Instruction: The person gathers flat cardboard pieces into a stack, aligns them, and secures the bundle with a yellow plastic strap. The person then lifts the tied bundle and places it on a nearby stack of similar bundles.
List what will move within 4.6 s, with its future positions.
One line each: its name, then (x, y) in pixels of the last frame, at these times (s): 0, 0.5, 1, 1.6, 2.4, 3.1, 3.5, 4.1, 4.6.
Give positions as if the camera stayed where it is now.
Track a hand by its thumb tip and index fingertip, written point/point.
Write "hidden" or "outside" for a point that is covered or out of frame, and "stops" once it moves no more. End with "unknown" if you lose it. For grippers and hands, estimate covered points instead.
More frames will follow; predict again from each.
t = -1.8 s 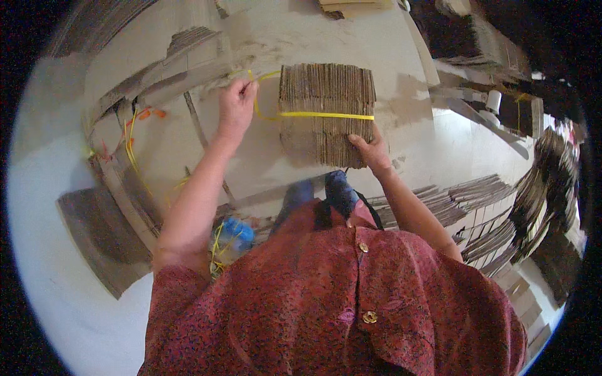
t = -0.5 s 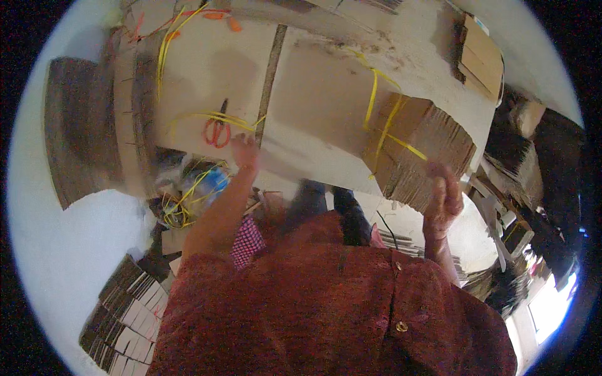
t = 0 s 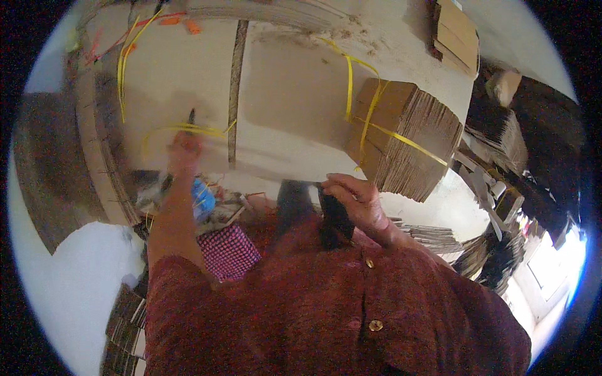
red-handled scissors: (189, 132) (294, 174) (386, 211) (347, 204) (336, 166) (315, 126) (313, 122) (333, 121) hidden
yellow strap offcut: hidden hidden hidden (279, 117) (234, 108) (235, 89) stops
yellow strap offcut: (348, 64) (348, 64) (348, 64) (348, 64) (348, 64) (283, 72) (277, 62) (299, 46) (299, 46)
left hand: (189, 143)/(187, 139) (295, 196)/(293, 194) (354, 133)/(355, 132) (299, 141)/(303, 140) (254, 123)/(259, 125) (309, 103)/(303, 107) (284, 102)/(284, 98) (346, 93)/(341, 106) (369, 92)/(361, 98)
right hand: (335, 189)/(329, 180) (313, 189)/(313, 171) (372, 209)/(375, 197) (332, 202)/(329, 198) (325, 150)/(317, 156) (308, 114)/(308, 115) (310, 124)/(313, 118) (297, 169)/(300, 152) (425, 164)/(410, 153)

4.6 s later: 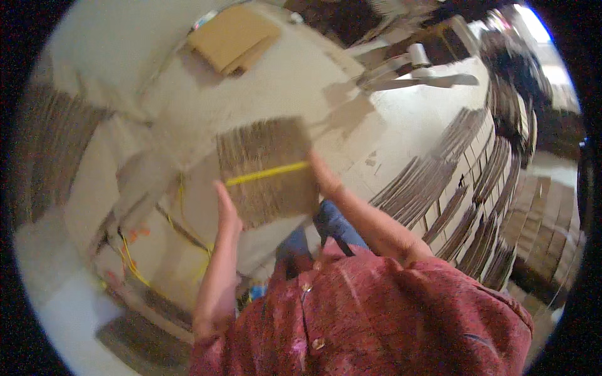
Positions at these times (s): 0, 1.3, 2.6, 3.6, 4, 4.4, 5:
cardboard bundle tied with yellow strap: (268, 172) (479, 198) (509, 43) (479, 25) (478, 24) stops
left hand: (218, 185)/(233, 179) (480, 216)/(491, 176) (501, 16)/(491, 8) (472, 6)/(461, 4) (468, 4)/outside stops
right hand: (315, 154)/(309, 153) (486, 235)/(475, 216) (526, 65)/(513, 66) (492, 39)/(486, 48) (496, 38)/(488, 46) (494, 36)/(487, 45) (488, 35)/(483, 45)

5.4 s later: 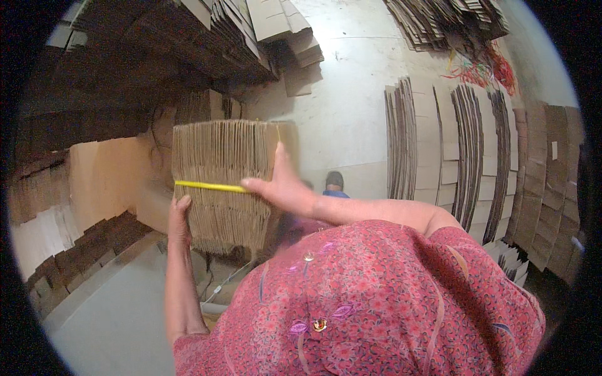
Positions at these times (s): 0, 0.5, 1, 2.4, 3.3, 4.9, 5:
cardboard bundle tied with yellow strap: (226, 185) (225, 141) (229, 136) (275, 84) (285, 83) (322, 71) (326, 70)
left hand: (189, 195)/(192, 182) (187, 156)/(192, 146) (185, 149)/(191, 145) (224, 78)/(229, 74) (237, 70)/(239, 66) (294, 106)/(274, 97) (309, 108)/(288, 99)
right hand: (248, 181)/(286, 142) (248, 140)/(289, 112) (253, 139)/(294, 113) (295, 91)/(342, 84) (307, 96)/(349, 92) (372, 71)/(354, 76) (376, 69)/(367, 74)

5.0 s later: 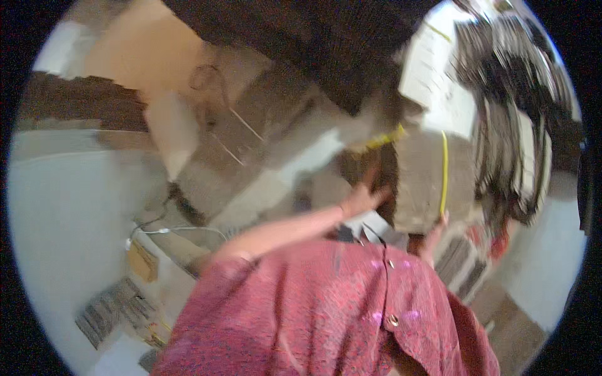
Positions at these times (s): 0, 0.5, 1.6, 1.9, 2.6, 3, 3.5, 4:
left hand: (391, 191)/(377, 164) (391, 189)/(379, 160) (391, 214)/(377, 189) (385, 211)/(379, 196) (370, 207)/(375, 207) (372, 205)/(377, 206) (362, 207)/(366, 206) (334, 190)/(340, 196)
right hand: (450, 212)/(439, 203) (448, 210)/(436, 199) (451, 211)/(435, 200) (451, 213)/(435, 200) (449, 210)/(434, 197) (447, 209)/(431, 198) (450, 213)/(432, 209) (481, 214)/(476, 209)

